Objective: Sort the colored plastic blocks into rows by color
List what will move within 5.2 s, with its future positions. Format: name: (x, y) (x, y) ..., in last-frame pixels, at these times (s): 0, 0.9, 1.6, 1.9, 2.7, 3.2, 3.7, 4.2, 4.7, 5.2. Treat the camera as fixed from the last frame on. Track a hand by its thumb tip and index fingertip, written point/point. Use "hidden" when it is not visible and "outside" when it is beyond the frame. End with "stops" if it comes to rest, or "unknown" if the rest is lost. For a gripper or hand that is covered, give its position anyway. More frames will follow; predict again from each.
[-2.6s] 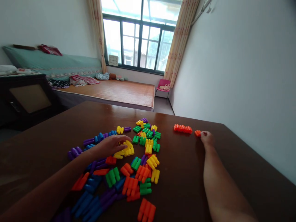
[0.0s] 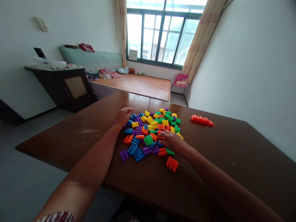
orange block: (160, 134) (194, 128) (199, 128) (216, 122) (210, 122) stops
orange block: (161, 128) (161, 128) (161, 128) (161, 128) (161, 128) (161, 128) (166, 129) (194, 124) (194, 122) (194, 122)
left hand: (130, 112)/(133, 111) (134, 116)/(138, 117) (132, 116)/(135, 115) (131, 116)/(134, 116) (131, 116)/(133, 117) (133, 118)/(135, 119) stops
right hand: (159, 142)/(159, 140) (194, 130)/(194, 126) (198, 131)/(199, 128) (212, 124)/(214, 120) (214, 125)/(213, 118) (167, 124)/(161, 121) (167, 128)/(166, 126) (196, 123)/(199, 126) (191, 120)/(192, 120) (168, 140)/(167, 135)

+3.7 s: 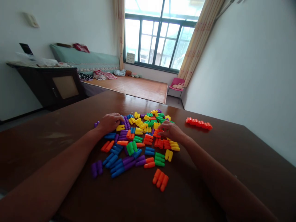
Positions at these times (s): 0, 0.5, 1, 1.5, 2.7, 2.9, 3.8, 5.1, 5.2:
orange block: (157, 133) (190, 128) (190, 126) stops
orange block: (159, 144) (159, 144) (159, 144) (158, 144) (198, 133) (199, 133) (195, 123) hidden hidden
orange block: (148, 140) (148, 140) (148, 140) (148, 140) (148, 140) (148, 140) (148, 140) (169, 126) (188, 124)
right hand: (159, 133)/(158, 130) (192, 127)/(196, 131) (187, 124)/(189, 123) (158, 147)/(159, 141) (194, 129)/(190, 126) (196, 128)/(195, 126) (191, 125)/(192, 121) (172, 127)/(173, 125) (189, 124)/(188, 121)

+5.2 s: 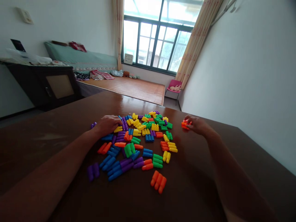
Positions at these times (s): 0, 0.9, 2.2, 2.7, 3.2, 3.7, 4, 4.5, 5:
orange block: (185, 125) (194, 129) stops
orange block: (165, 146) (165, 146) (199, 127) (197, 128) stops
orange block: (159, 134) (159, 134) (159, 134) (159, 134) (159, 134) (182, 122) (201, 132) stops
right hand: (186, 126)/(185, 123) (197, 130)/(195, 129) (198, 130)/(199, 129) (196, 131)/(198, 130) (168, 129)/(167, 127) (183, 126)/(182, 122) (203, 134)/(206, 134) (200, 135)/(202, 134) (166, 181)/(152, 175)

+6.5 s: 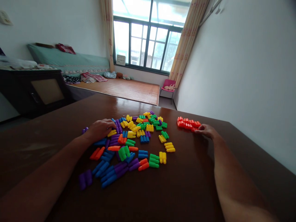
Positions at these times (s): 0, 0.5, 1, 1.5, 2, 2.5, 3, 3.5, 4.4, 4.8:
orange block: (123, 140) (124, 139) (126, 140) (139, 139) (169, 115) (198, 125) (197, 125) hidden hidden hidden
orange block: (114, 149) (114, 149) (114, 149) (114, 149) (114, 149) (114, 149) (114, 149) (116, 152) (137, 141) (186, 114)
left hand: (112, 128)/(117, 129) (127, 136)/(131, 137) (123, 140)/(125, 140) (135, 139)/(136, 138) (128, 131)/(128, 128) (130, 134)/(130, 131) (127, 135)/(130, 132) (115, 152)/(120, 147) (136, 141)/(136, 136) (132, 134)/(133, 134)
right hand: (196, 132)/(200, 131) (188, 120)/(191, 122) (176, 120)/(178, 121) (138, 147)/(132, 136) (168, 120)/(169, 113) (196, 125)/(200, 126) (195, 122)/(198, 125) (184, 116)/(185, 116) (140, 143)/(140, 139) (188, 114)/(191, 115)

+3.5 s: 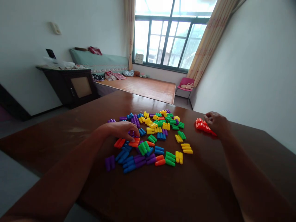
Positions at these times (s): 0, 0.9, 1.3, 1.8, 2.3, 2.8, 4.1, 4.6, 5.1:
orange block: (135, 143) (155, 136) (207, 115) (220, 119) (209, 125) (212, 127) hidden hidden hidden
yellow block: hidden hidden hidden hidden hidden (159, 129) (153, 126) (205, 141) (204, 139)
left hand: (134, 143)/(138, 139) (154, 136)/(153, 131) (151, 129)/(150, 129) (151, 130)/(150, 131) (150, 131)/(150, 132) (140, 120)/(140, 120) (134, 117)/(136, 119) (133, 117)/(136, 118) (130, 115)/(132, 115)
right hand: (205, 117)/(206, 118) (158, 138)/(157, 134) (210, 115)/(213, 116) (224, 120)/(226, 122) (210, 122)/(213, 125) (212, 123)/(215, 126) (153, 126)/(154, 125) (204, 142)/(206, 139) (203, 142)/(209, 140)

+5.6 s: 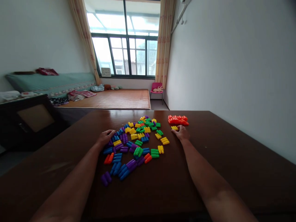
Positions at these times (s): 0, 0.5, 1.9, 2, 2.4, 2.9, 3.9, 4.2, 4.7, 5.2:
yellow block: (165, 141) (165, 141) (173, 127) stops
yellow block: (141, 136) (141, 136) (141, 136) (141, 136) (141, 136) (141, 136) (178, 136) (177, 133) (178, 133) hidden
right hand: (173, 130)/(178, 128) (163, 135)/(164, 135) (173, 128)/(178, 125) (173, 130)/(177, 125) (174, 126)/(179, 122) (134, 131)/(131, 127) (179, 140)/(180, 133) (178, 137)/(180, 134) (157, 124)/(156, 123) (148, 123)/(151, 122)

